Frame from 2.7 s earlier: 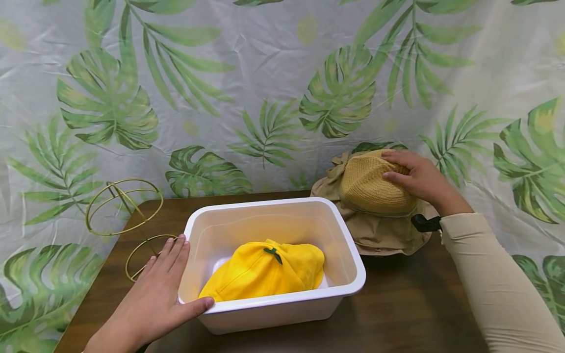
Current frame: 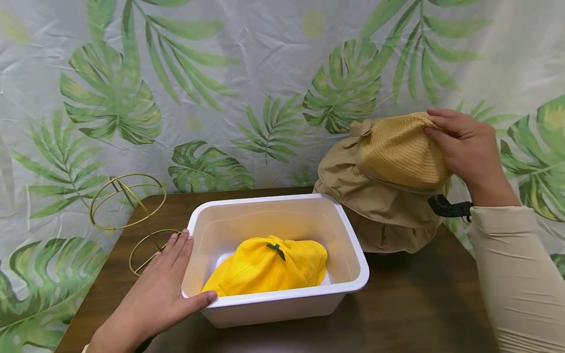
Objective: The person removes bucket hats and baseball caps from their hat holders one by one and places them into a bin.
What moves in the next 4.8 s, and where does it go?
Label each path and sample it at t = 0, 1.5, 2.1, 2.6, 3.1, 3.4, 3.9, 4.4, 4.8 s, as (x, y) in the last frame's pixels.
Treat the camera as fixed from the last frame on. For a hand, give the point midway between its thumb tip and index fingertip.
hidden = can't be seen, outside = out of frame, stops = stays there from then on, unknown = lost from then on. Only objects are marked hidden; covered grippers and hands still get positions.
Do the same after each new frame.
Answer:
straw bucket hat with khaki brim: (390, 170) (335, 160) (308, 172) (285, 192) (276, 215) (269, 226) (263, 230) stops
right hand: (427, 123) (370, 110) (342, 119) (313, 141) (287, 168) (276, 181) (263, 191) (264, 202) (264, 208)

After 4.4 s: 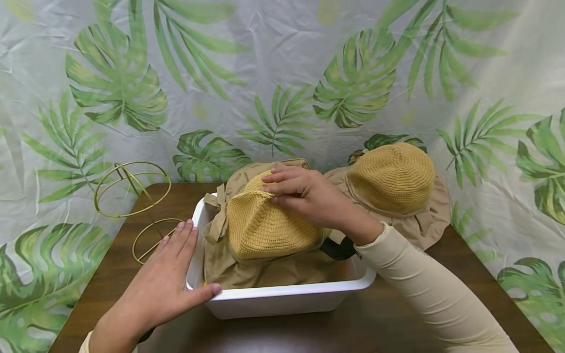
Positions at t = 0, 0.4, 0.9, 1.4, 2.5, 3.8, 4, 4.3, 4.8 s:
right hand: (273, 196) (272, 202) (270, 212) (267, 223) unknown

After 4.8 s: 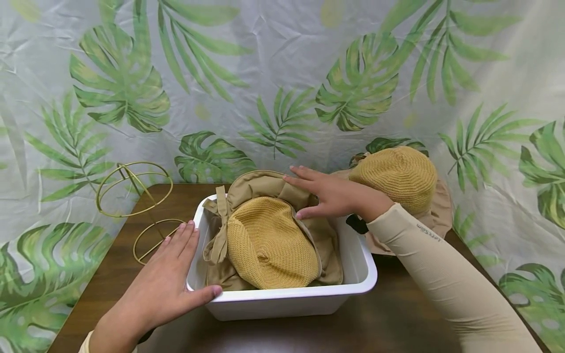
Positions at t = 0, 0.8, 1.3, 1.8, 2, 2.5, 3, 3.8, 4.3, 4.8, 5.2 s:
right hand: (295, 196) (281, 226) (282, 233) (278, 238) (277, 243) (280, 237) (325, 195) (396, 164) (403, 162) (398, 164) (398, 162)

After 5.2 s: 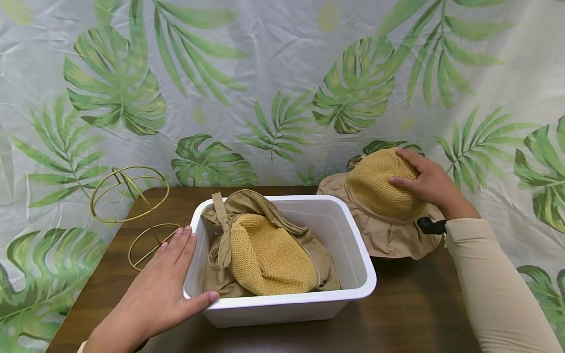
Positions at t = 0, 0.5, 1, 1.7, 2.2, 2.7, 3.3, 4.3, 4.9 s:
straw bucket hat with pinkish-beige brim: (384, 198) (384, 198) (383, 199) (383, 198) (383, 196) (392, 186) (398, 174) (400, 178) (414, 178)
right hand: (395, 165) (394, 165) (394, 164) (398, 158) (405, 150) (415, 135) (427, 116) (420, 121) (441, 119)

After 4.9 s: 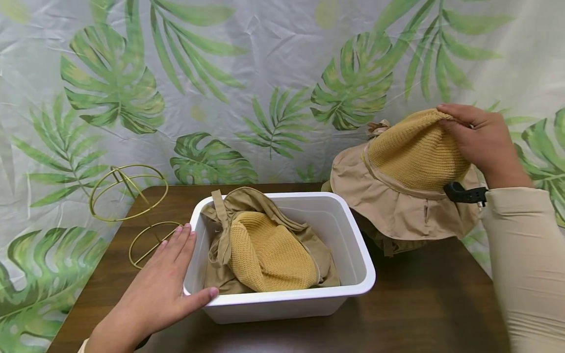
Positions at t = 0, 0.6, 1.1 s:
straw bucket hat with pinkish-beige brim: (408, 174) (402, 165) (367, 163)
right hand: (438, 115) (440, 100) (397, 96)

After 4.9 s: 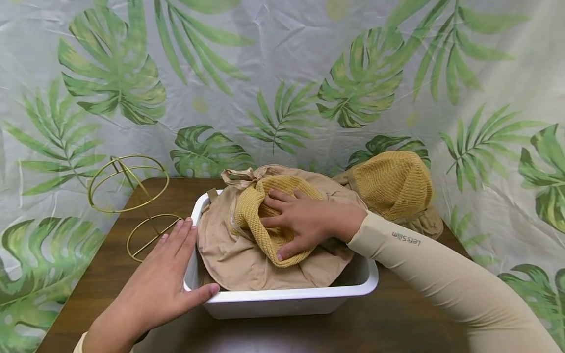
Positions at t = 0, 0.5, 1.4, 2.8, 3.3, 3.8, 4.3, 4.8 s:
right hand: (271, 238) (268, 244) (269, 216) (265, 236) (262, 241) (260, 249) (260, 252) (276, 219)

